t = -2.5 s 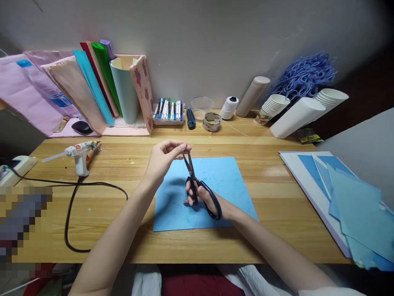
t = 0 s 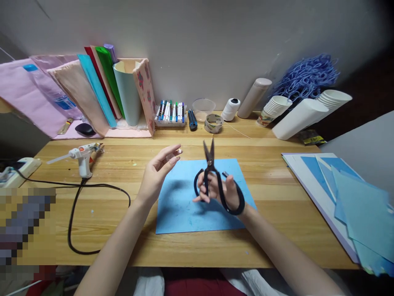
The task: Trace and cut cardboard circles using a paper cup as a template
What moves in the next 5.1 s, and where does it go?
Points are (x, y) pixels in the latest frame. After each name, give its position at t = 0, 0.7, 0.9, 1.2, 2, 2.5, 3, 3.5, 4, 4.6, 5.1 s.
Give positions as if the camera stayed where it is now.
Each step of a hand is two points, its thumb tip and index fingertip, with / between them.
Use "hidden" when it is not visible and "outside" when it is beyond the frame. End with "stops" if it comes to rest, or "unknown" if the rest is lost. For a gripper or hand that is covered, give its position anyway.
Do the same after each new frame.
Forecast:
black scissors: (211, 168) (199, 177) (199, 178) (201, 178) (204, 172) (222, 158) (210, 181) (209, 187) (210, 188) (242, 161) (254, 164)
strip of clear tape: (179, 153) (183, 162) (181, 163) (181, 163) (177, 183) hidden hidden hidden hidden hidden hidden
left hand: (177, 158)/(180, 146) (186, 170)/(189, 154) (184, 169)/(187, 153) (181, 167)/(185, 153) (180, 170)/(187, 157) (162, 167)/(173, 166) (168, 169)/(182, 165) (168, 175)/(182, 180) (162, 168)/(176, 174) (158, 166)/(177, 168) (168, 167)/(185, 166)
right hand: (230, 174)/(201, 184) (213, 186)/(193, 197) (205, 189)/(196, 198) (190, 187)/(202, 190) (196, 179)/(209, 184) (213, 167)/(222, 172) (208, 196)/(217, 182) (209, 201)/(218, 186) (212, 203)/(219, 188) (245, 168)/(253, 168) (217, 163)/(214, 160)

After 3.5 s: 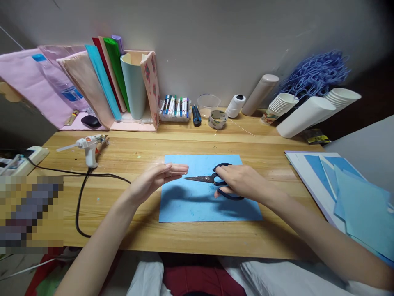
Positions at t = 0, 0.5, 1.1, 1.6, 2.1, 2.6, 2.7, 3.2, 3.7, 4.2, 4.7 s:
black scissors: (212, 178) (212, 180) (244, 157) (260, 158) stops
strip of clear tape: hidden hidden hidden hidden (192, 162) (193, 163) (194, 163) (196, 164) (198, 164) (198, 185) (176, 208)
left hand: (173, 165)/(186, 170) (167, 158)/(181, 164) (164, 156)/(182, 159) (173, 158)/(189, 157) (171, 165)/(189, 162) (172, 169)/(187, 166) (173, 168)/(188, 166) (171, 165)/(179, 164) (191, 183)/(204, 170) (181, 200)/(200, 194) (178, 200)/(197, 201)
right hand: (211, 192)/(220, 179) (214, 195)/(221, 181) (247, 163)/(255, 164) (220, 157)/(217, 154) (192, 160)/(193, 164) (193, 159)/(197, 164) (192, 159)/(197, 164) (216, 146)/(216, 149) (204, 163)/(202, 166) (196, 180)/(203, 183) (195, 184)/(199, 189)

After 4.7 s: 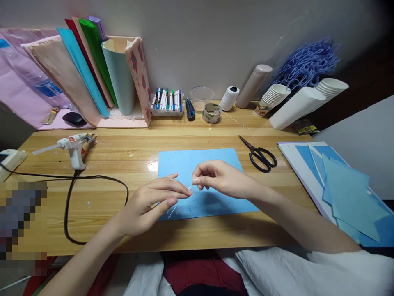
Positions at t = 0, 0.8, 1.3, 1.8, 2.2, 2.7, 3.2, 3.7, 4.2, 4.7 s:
strip of clear tape: (173, 210) (178, 202) (181, 197) (182, 197) (179, 184) (178, 178) (184, 165) (203, 172) (210, 175) (210, 160)
left hand: (174, 201)/(195, 200) (165, 197)/(180, 187) (184, 187)/(195, 183) (184, 187)/(192, 178) (180, 180)/(187, 180) (179, 172)/(184, 175) (183, 155)/(181, 156) (207, 164)/(202, 164) (216, 172)/(211, 165) (216, 156)/(208, 159)
right hand: (192, 182)/(196, 187) (200, 167)/(205, 172) (202, 171)/(204, 174) (208, 164)/(208, 168) (231, 101)/(230, 104) (221, 114)/(218, 114) (223, 118)/(221, 118) (210, 171)/(210, 174) (214, 179)/(212, 179) (239, 154)/(238, 157)

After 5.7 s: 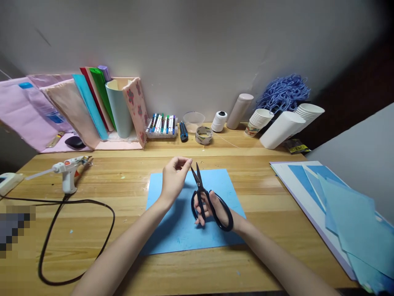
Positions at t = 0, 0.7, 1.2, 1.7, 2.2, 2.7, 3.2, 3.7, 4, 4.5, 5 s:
black scissors: (201, 190) (204, 188) (204, 187) (208, 181) (206, 183) (193, 180) (169, 173) (169, 158) (174, 155) (164, 155) (164, 155)
strip of clear tape: (190, 166) (195, 168) (193, 168) (191, 168) (187, 173) (167, 173) (142, 179) (125, 170) (143, 174) (149, 180) (163, 160)
left hand: (191, 159)/(190, 163) (199, 164)/(196, 167) (199, 162)/(195, 169) (190, 163)/(194, 166) (190, 167)/(191, 173) (165, 170)/(173, 174) (130, 172)/(143, 175) (113, 171)/(118, 165) (132, 173)/(140, 171) (138, 175)/(149, 178) (118, 172)/(121, 171)
right hand: (211, 190)/(196, 205) (206, 192)/(200, 203) (197, 193)/(204, 197) (204, 192)/(213, 189) (202, 199)/(211, 187) (187, 198)/(199, 182) (167, 194)/(175, 168) (169, 168)/(176, 156) (178, 158)/(178, 150) (153, 177)/(154, 179) (163, 158)/(166, 159)

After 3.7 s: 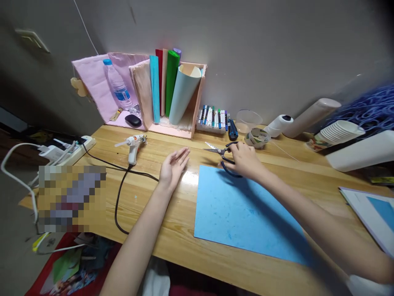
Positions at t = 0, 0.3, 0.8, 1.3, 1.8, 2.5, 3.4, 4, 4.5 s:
strip of clear tape: (187, 154) (204, 162) (209, 169) (228, 153) (201, 167) (206, 165) (210, 168) (211, 165) (206, 166)
left hand: (176, 152)/(183, 148) (193, 158)/(202, 158) (200, 162)/(210, 167) (177, 154)/(184, 154) (214, 188)/(217, 185) (200, 160)/(204, 160) (201, 163)/(208, 168) (197, 159)/(210, 164) (203, 164)/(208, 166)
right hand: (221, 162)/(229, 151) (227, 153)/(228, 146) (216, 167)/(212, 170) (230, 152)/(230, 153) (200, 164)/(202, 164) (211, 162)/(210, 161) (211, 171)/(213, 169) (210, 162)/(213, 163) (207, 163)/(209, 165)

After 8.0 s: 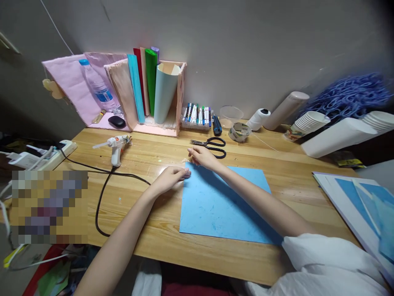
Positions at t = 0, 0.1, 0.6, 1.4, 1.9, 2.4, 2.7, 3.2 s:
left hand: (191, 169)/(192, 175) (193, 167)/(194, 171) (218, 179)/(215, 179) (269, 194)/(266, 176) (267, 193)/(266, 176) stops
right hand: (187, 149)/(189, 158) (192, 154)/(191, 163) (217, 184)/(214, 183) (275, 164)/(269, 165) (267, 170)/(263, 171) (269, 172)/(261, 171) (270, 184)/(262, 169) (271, 161)/(264, 161)

